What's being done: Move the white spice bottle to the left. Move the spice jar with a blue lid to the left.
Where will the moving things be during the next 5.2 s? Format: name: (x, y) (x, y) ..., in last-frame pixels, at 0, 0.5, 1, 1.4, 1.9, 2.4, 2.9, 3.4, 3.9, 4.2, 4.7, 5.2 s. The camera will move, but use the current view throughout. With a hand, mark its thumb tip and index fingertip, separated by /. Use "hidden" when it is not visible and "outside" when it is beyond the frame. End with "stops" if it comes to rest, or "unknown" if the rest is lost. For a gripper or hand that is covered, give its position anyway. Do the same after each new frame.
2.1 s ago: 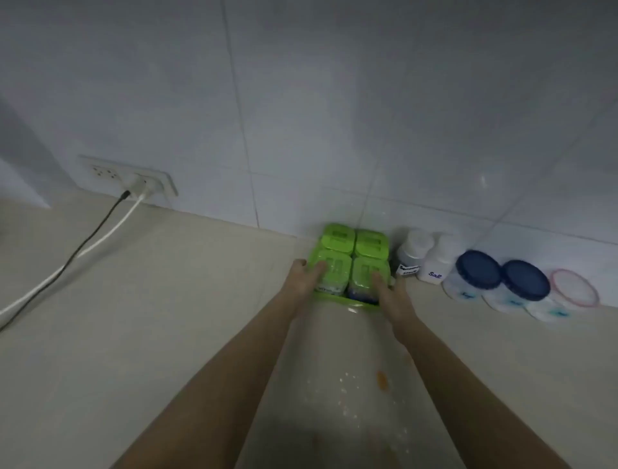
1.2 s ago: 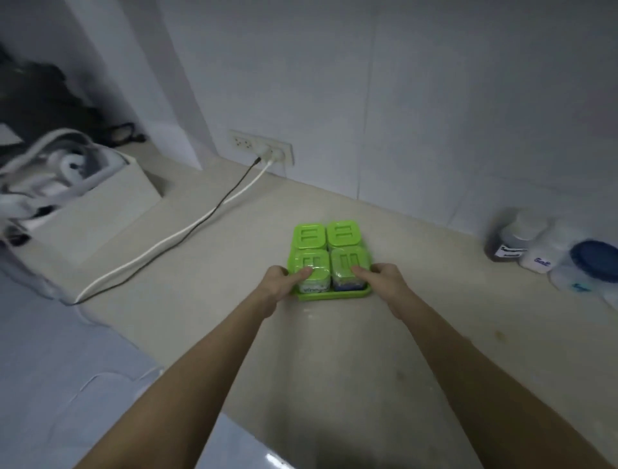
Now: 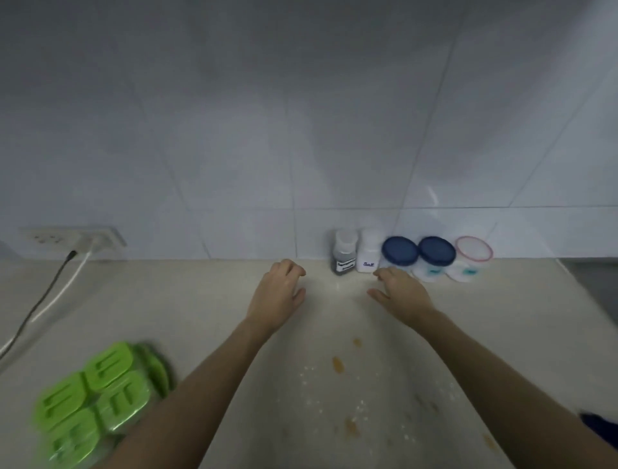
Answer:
white-capped bottle with dark contents: (345, 252) (350, 249) (335, 268) (242, 309) (168, 331) (162, 329) stops
white spice bottle: (369, 251) (370, 251) (366, 263) (296, 288) (192, 313) (190, 307) stops
spice jar with blue lid: (399, 255) (399, 255) (399, 255) (399, 255) (399, 255) (399, 255) (399, 255) (399, 255) (395, 264) (343, 284) (213, 342) (191, 352)
spice jar with blue lid: (434, 258) (434, 258) (434, 258) (434, 258) (434, 258) (434, 258) (434, 258) (427, 258) (419, 267) (385, 282) (257, 317) (223, 328)
left hand: (300, 292)/(301, 277) (359, 256)/(355, 224) (336, 261)/(335, 244) (241, 306)/(239, 280) (158, 330)/(156, 303) (161, 319)/(144, 288) (319, 295)/(313, 274) (408, 269)/(380, 243) (418, 271)/(395, 242) (369, 287)/(340, 260) (229, 344)/(202, 320) (200, 365)/(176, 343)
right hand: (370, 289)/(377, 274) (377, 250)/(370, 225) (369, 262)/(367, 239) (292, 289)/(285, 261) (186, 315)/(176, 290) (218, 314)/(215, 273) (381, 308)/(386, 274) (440, 268)/(444, 241) (428, 269)/(427, 241) (392, 298)/(392, 260) (255, 345)/(254, 297) (217, 354)/(218, 313)

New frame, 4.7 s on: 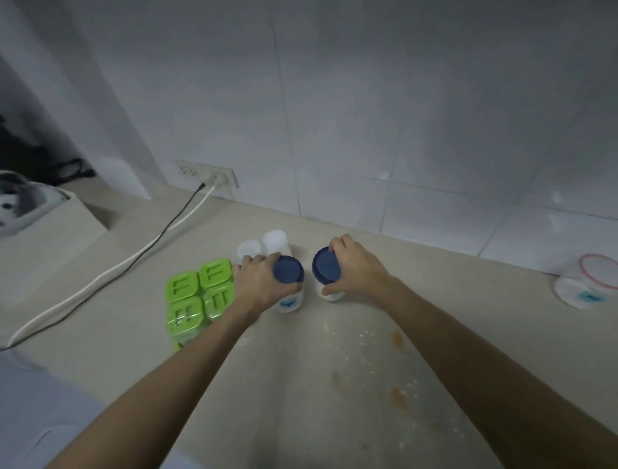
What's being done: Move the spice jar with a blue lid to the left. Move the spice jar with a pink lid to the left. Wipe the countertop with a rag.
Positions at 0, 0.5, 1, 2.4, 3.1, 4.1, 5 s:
spice jar with blue lid: (288, 281) (267, 285) (261, 285) stops
spice jar with blue lid: (328, 273) (299, 276) stops
spice jar with pink lid: (590, 280) (590, 280) (590, 280) (512, 287) (309, 312) (283, 317) (283, 317)
left hand: (302, 285)/(284, 259) (274, 295)/(260, 273) (297, 294)/(296, 285) (482, 319)/(470, 304) (272, 375)/(269, 358) outside/(422, 450) outside
right hand: (323, 293)/(331, 253) (289, 292)/(297, 260) (330, 289)/(345, 272) (515, 302)/(537, 269) (296, 342)/(309, 299) outside/(467, 436) outside

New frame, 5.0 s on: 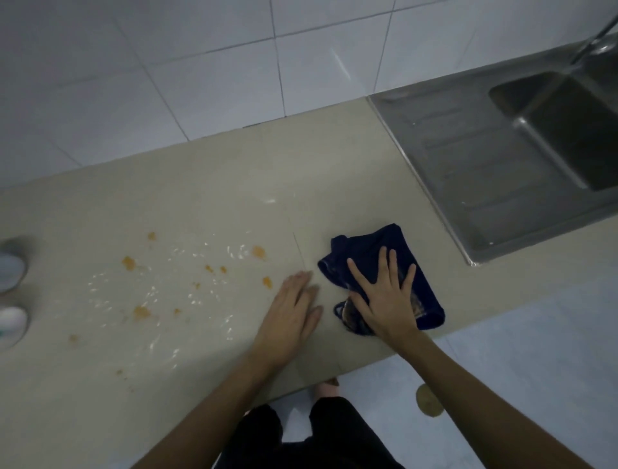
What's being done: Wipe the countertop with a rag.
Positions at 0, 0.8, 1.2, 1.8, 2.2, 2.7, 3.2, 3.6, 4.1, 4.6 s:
dark blue rag: (382, 279) (288, 284) (151, 333) (118, 331) (154, 286) (179, 251) (226, 244) (167, 255) (239, 247) (198, 240)
left hand: (320, 308)/(315, 287) (107, 361)/(95, 334) (59, 380)/(38, 352) (31, 381)/(14, 356) (39, 377)/(7, 357) (40, 378)/(18, 357) (122, 326)/(108, 299) (122, 327)/(106, 299) (125, 329)/(111, 300) (93, 339)/(68, 315)
right hand: (352, 290)/(353, 259) (264, 298)/(266, 278) (114, 366)/(116, 335) (83, 366)/(75, 336) (110, 310)/(125, 282) (147, 266)/(154, 243) (199, 257)/(206, 233) (134, 276)/(144, 251) (200, 257)/(216, 233) (171, 258)/(175, 236)

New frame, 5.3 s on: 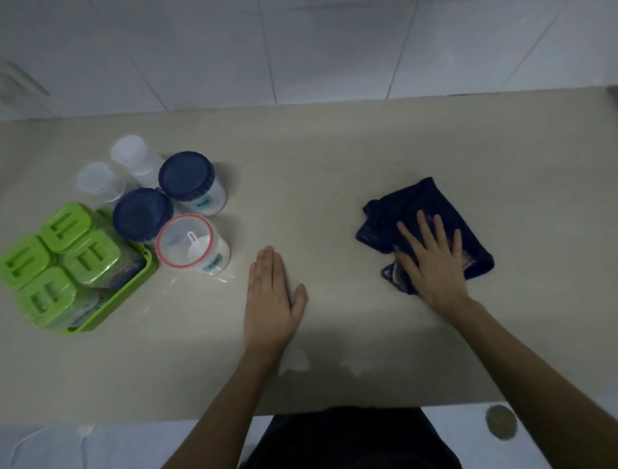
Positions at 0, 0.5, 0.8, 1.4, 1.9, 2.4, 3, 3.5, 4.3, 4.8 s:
dark blue rag: (425, 237) (465, 288) (366, 286) (355, 256) (368, 247) (438, 255) (445, 256) (415, 260) (366, 264) (523, 276)
left hand: (298, 286)/(274, 254) (299, 285)/(275, 253) (302, 286)/(276, 255) (300, 285)/(277, 252) (299, 287)/(277, 256) (303, 289)/(282, 259) (299, 285)/(276, 255) (299, 285)/(277, 256) (305, 287)/(287, 257) (433, 292)/(406, 258)
right hand: (400, 251)/(403, 223) (439, 300)/(434, 277) (335, 309)/(332, 282) (326, 270)/(324, 235) (349, 263)/(346, 232) (416, 256)/(419, 231) (428, 256)/(428, 236) (396, 266)/(391, 243) (336, 279)/(329, 254) (470, 287)/(456, 260)

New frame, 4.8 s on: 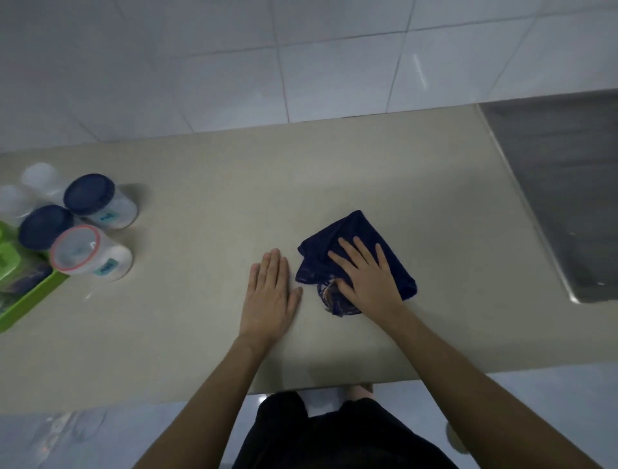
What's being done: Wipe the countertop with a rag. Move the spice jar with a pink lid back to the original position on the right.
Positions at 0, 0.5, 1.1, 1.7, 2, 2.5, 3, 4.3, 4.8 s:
spice jar with pink lid: (90, 252) (90, 252) (90, 252) (90, 252) (90, 252) (113, 247) (308, 192) (370, 115) (370, 115)
dark blue rag: (354, 264) (472, 289) (484, 292) (464, 282) stops
left hand: (298, 285)/(282, 256) (396, 285)/(377, 255) (381, 287)/(362, 254) (160, 313)/(146, 296) (121, 321)/(108, 306) (117, 321)/(106, 303) (266, 245)/(259, 224) (302, 203)/(294, 189) (148, 226)/(139, 204)
right hand: (339, 280)/(334, 258) (462, 299)/(459, 273) (445, 294)/(465, 263) (229, 304)/(225, 262) (112, 295)/(100, 243) (93, 272)/(95, 229) (290, 208)/(310, 171) (339, 121)/(357, 81) (187, 194)/(178, 157)

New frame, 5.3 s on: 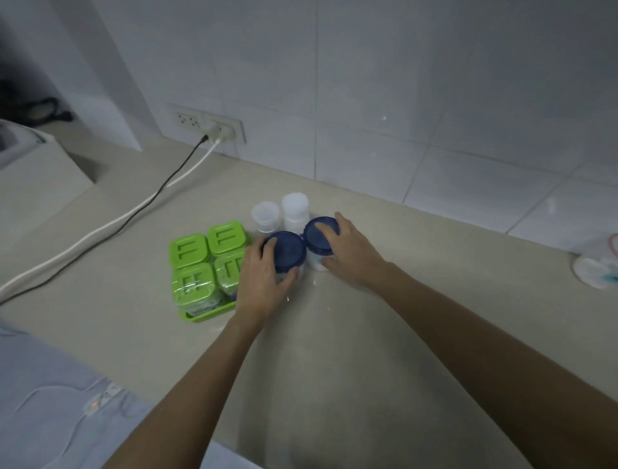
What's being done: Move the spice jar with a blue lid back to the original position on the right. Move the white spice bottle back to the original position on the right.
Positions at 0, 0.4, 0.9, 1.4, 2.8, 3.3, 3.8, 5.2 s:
white-capped bottle with dark contents: (267, 218) (267, 218) (267, 218) (267, 218) (267, 218) (270, 226) (374, 218) (485, 209)
white spice bottle: (295, 211) (295, 211) (295, 211) (295, 211) (295, 211) (293, 219) (428, 231) (520, 217)
spice jar with blue lid: (286, 255) (293, 260) (444, 275) (514, 247) (522, 235) stops
spice jar with blue lid: (322, 242) (328, 244) (499, 269) (570, 255) (579, 248) stops
left hand: (297, 268)/(272, 243) (308, 272)/(284, 243) (474, 293)/(450, 257) (541, 261)/(526, 228) (289, 229)/(280, 199) (274, 223)/(269, 200) (377, 215)/(382, 194) (402, 259)/(408, 235)
right hand: (324, 257)/(321, 222) (323, 260)/(327, 230) (496, 285)/(510, 251) (567, 266)/(584, 233) (332, 238)/(326, 204) (290, 214)/(287, 190) (435, 232)/(433, 207) (468, 249)/(468, 229)

